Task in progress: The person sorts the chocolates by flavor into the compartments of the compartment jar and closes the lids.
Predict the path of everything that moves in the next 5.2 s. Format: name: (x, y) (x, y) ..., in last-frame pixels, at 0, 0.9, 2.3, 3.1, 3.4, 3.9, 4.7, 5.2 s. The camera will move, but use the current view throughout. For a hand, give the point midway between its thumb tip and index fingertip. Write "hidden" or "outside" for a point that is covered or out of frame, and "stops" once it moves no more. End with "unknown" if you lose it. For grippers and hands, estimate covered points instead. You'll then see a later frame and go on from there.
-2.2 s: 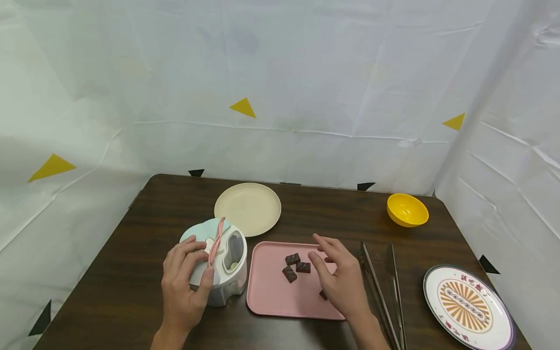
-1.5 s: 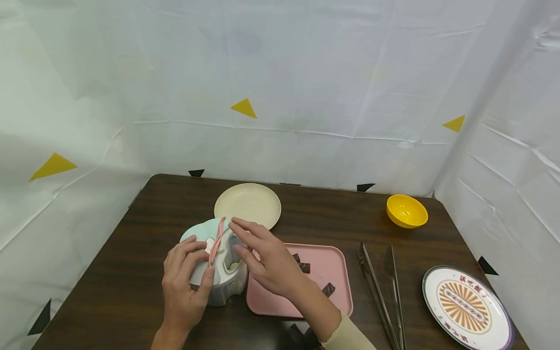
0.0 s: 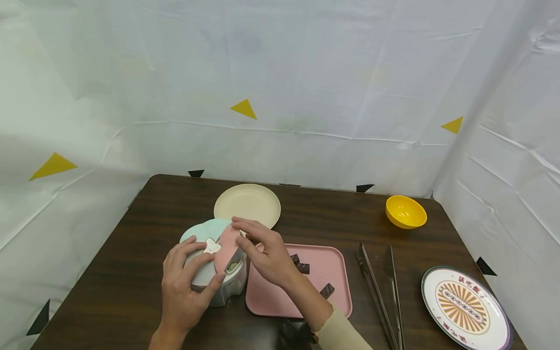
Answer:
left hand: (226, 261) (224, 261) (232, 262) (230, 268) (231, 270) (210, 263) (222, 260) (226, 260)
right hand: (239, 230) (244, 234) (240, 243) (238, 237) (239, 238) (246, 244) (233, 257) (235, 254)

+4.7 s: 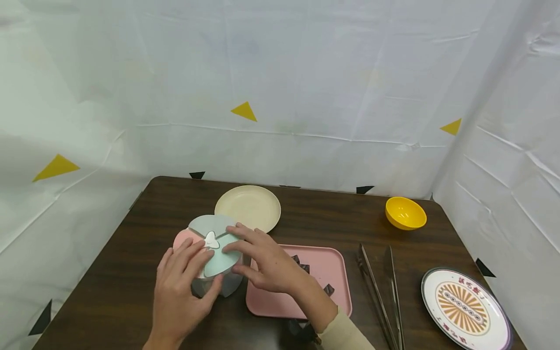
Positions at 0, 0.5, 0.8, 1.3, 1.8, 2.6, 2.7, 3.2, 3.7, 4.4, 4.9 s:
left hand: (222, 260) (227, 260) (226, 262) (222, 258) (213, 249) stops
right hand: (234, 257) (236, 255) (236, 256) (236, 253) (246, 238) (245, 235) (244, 235) (255, 238) (326, 250) (383, 280) (386, 281)

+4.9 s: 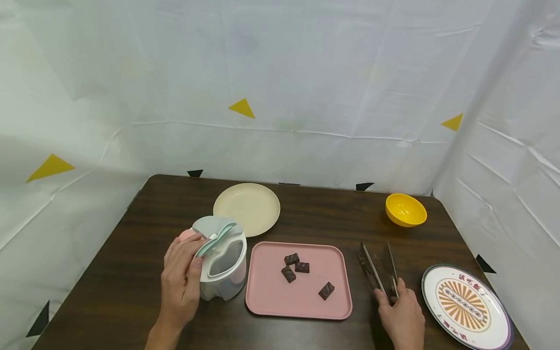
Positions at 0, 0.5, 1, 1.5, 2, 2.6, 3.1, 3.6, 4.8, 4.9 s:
metal tongs: (386, 288) (392, 282) (360, 296) (355, 300) (355, 298) (343, 284) (297, 272) (272, 266) (321, 265) (325, 268)
dark chocolate piece: (326, 291) (326, 291) (326, 291) (326, 291) (328, 281) (310, 263) (257, 253) (235, 248) hidden hidden
right hand: (386, 279) (388, 275) (361, 292) (356, 298) (358, 296) (347, 283) (304, 270) (280, 266) (319, 264) (324, 267)

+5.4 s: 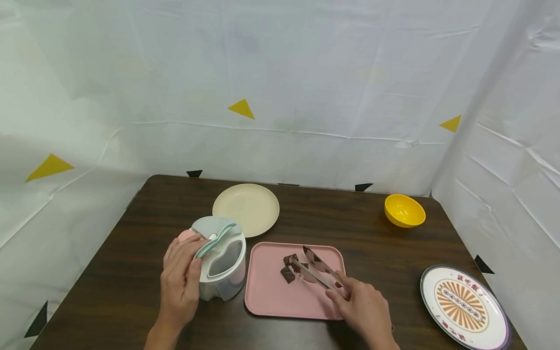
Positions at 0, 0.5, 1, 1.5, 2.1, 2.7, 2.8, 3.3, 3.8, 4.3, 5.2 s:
metal tongs: (329, 278) (331, 280) (336, 279) (316, 265) (269, 264) (267, 265) (271, 266) (313, 264) (320, 285) (320, 284) (313, 269)
dark chocolate piece: (302, 266) (301, 264) (302, 259) (276, 242) (230, 246) hidden hidden hidden hidden hidden hidden
dark chocolate piece: (287, 274) (287, 274) (287, 274) (287, 274) (287, 274) (287, 274) (287, 274) (287, 274) (287, 274) (288, 270) (274, 246)
right hand: (331, 277) (333, 279) (338, 276) (321, 266) (280, 266) (277, 265) (279, 265) (314, 264) (319, 281) (319, 280) (316, 268)

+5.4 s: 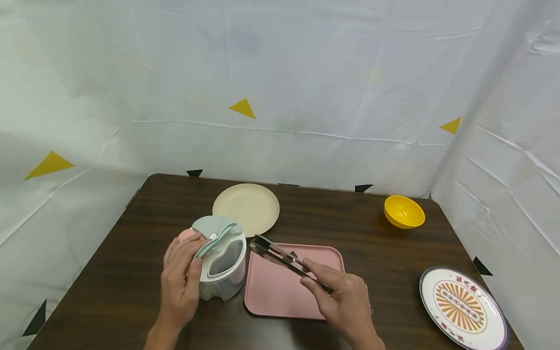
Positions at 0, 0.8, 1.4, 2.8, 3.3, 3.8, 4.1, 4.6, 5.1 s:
metal tongs: (296, 266) (266, 267) (275, 266) (317, 272) (318, 272) (314, 263) (292, 264) (269, 269) (269, 271)
dark chocolate piece: (259, 245) (227, 250) hidden hidden hidden hidden hidden hidden hidden
dark chocolate piece: (292, 255) (292, 255) (292, 255) (294, 254) (295, 251) (281, 237) (259, 241) (235, 250) hidden
right hand: (304, 267) (276, 268) (284, 267) (317, 271) (319, 269) (314, 262) (298, 264) (278, 269) (276, 272)

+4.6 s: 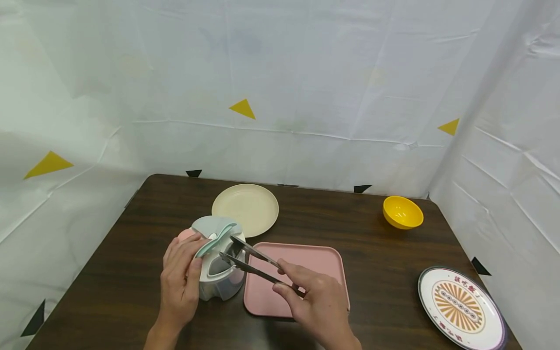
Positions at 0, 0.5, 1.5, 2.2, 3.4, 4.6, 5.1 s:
metal tongs: (269, 269) (269, 271) (334, 268) (379, 281) (379, 282) (382, 293) (382, 293)
right hand: (278, 269) (275, 272) (332, 262) (377, 272) (376, 276) (287, 250) (247, 233)

